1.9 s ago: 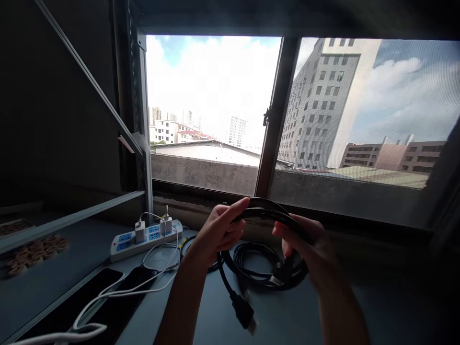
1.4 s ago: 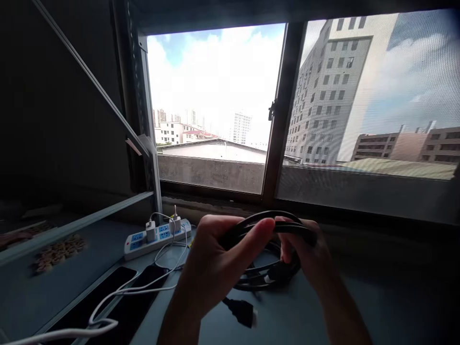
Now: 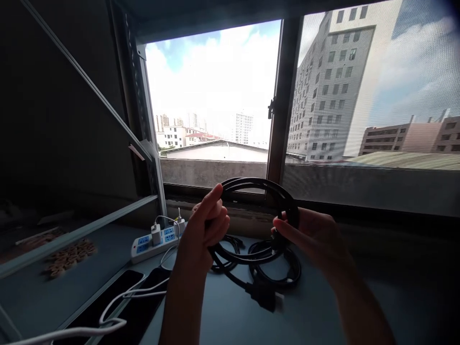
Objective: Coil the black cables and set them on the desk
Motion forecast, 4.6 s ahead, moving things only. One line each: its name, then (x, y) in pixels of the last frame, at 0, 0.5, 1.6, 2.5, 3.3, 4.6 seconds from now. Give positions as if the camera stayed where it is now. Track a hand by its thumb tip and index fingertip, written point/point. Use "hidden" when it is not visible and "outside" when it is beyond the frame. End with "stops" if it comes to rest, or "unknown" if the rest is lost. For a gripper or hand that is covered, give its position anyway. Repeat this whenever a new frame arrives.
black HDMI cable: (252, 225) (259, 224) (259, 230) (267, 239) (247, 231) (279, 229)
left hand: (225, 186)/(204, 223) (237, 197)/(219, 236) (248, 191)/(225, 221) (257, 197)/(252, 221) (241, 193)/(239, 212) (263, 201)/(265, 206)
right hand: (272, 224)/(276, 228) (266, 237)/(264, 233) (275, 217)/(274, 199) (279, 217)/(276, 185) (274, 230)/(265, 194) (289, 203)/(288, 199)

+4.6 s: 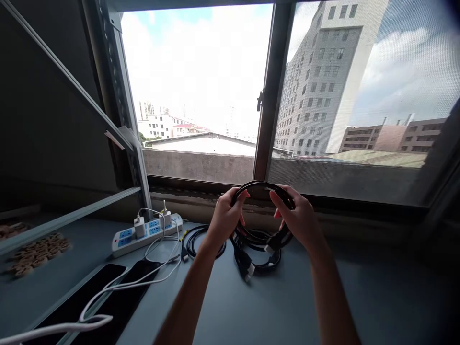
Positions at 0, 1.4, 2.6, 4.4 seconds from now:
black HDMI cable: hidden (269, 239) (270, 248) (253, 256)
left hand: (248, 192)/(250, 197) (249, 218)/(250, 220) (269, 235)/(266, 226) (231, 233)/(226, 230)
right hand: (272, 194)/(271, 191) (273, 220)/(272, 222) (276, 220)/(275, 216) unknown

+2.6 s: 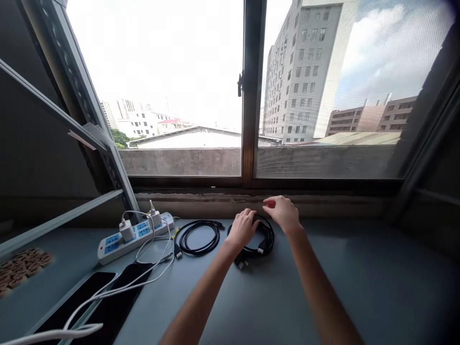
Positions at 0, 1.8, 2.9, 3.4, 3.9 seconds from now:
black HDMI cable: (253, 236) (229, 249) stops
black HDMI cable: (198, 238) (191, 241) (192, 239) (183, 202) (156, 200)
left hand: (259, 222)/(257, 214) (224, 225)/(219, 222) (218, 224)/(212, 215) (182, 176)/(184, 174) (176, 166)/(176, 177)

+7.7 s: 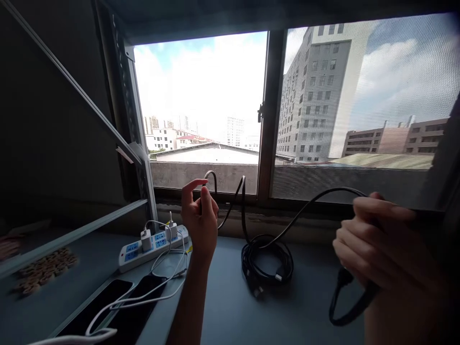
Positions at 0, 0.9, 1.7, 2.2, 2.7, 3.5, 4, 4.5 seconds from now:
black HDMI cable: (277, 230) (267, 235) (295, 230) (301, 239) (290, 253) (293, 255) (274, 240) (296, 231)
left hand: (211, 186)/(209, 184) (239, 202)/(244, 206) (254, 202)/(255, 204) (260, 203)/(265, 211) (282, 219)/(286, 207) (252, 208)/(254, 218) (248, 201)/(231, 230) (265, 203)/(256, 233)

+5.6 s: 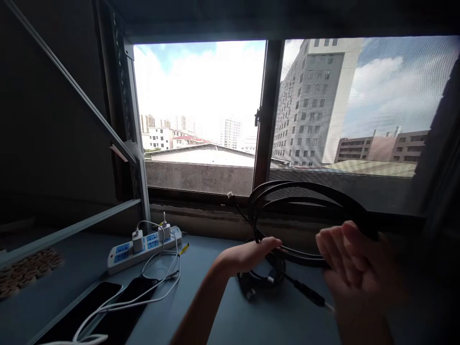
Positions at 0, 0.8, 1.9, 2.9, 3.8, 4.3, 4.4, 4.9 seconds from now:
black HDMI cable: (305, 225) (257, 219) (286, 225) (273, 224) (277, 221) (291, 225) (296, 231) (285, 238)
left hand: (280, 237)/(291, 255) (245, 198)/(245, 205) (264, 206)/(247, 227) (223, 197)/(220, 228) (240, 191)/(224, 215) (260, 204)/(238, 224) (268, 208)/(245, 227) (261, 230)/(259, 242)
right hand: (341, 227)/(363, 281) (281, 203)/(285, 217) (281, 206)/(284, 195) (270, 225)/(278, 234) (281, 211)/(271, 194) (275, 215)/(285, 187) (274, 213)/(279, 190) (287, 219)/(284, 221)

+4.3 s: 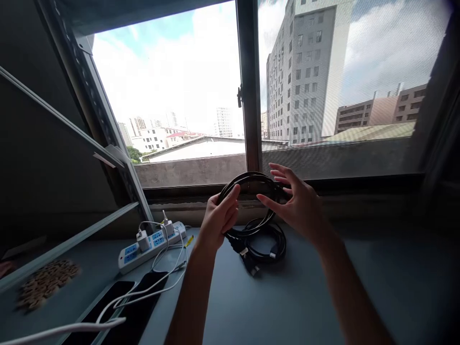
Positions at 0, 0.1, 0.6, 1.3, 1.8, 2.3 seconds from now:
black HDMI cable: (249, 205) (256, 211) (273, 217) (266, 237) (259, 247) (265, 243)
left hand: (242, 188)/(224, 211) (249, 192)/(231, 214) (255, 213)/(255, 224) (248, 232)/(244, 229) (232, 193)/(244, 224) (230, 211)/(239, 248)
right hand: (262, 197)/(269, 167) (262, 195)/(264, 171) (281, 198)/(279, 200) (276, 225)/(278, 225) (286, 206)/(289, 207) (276, 228)/(278, 227)

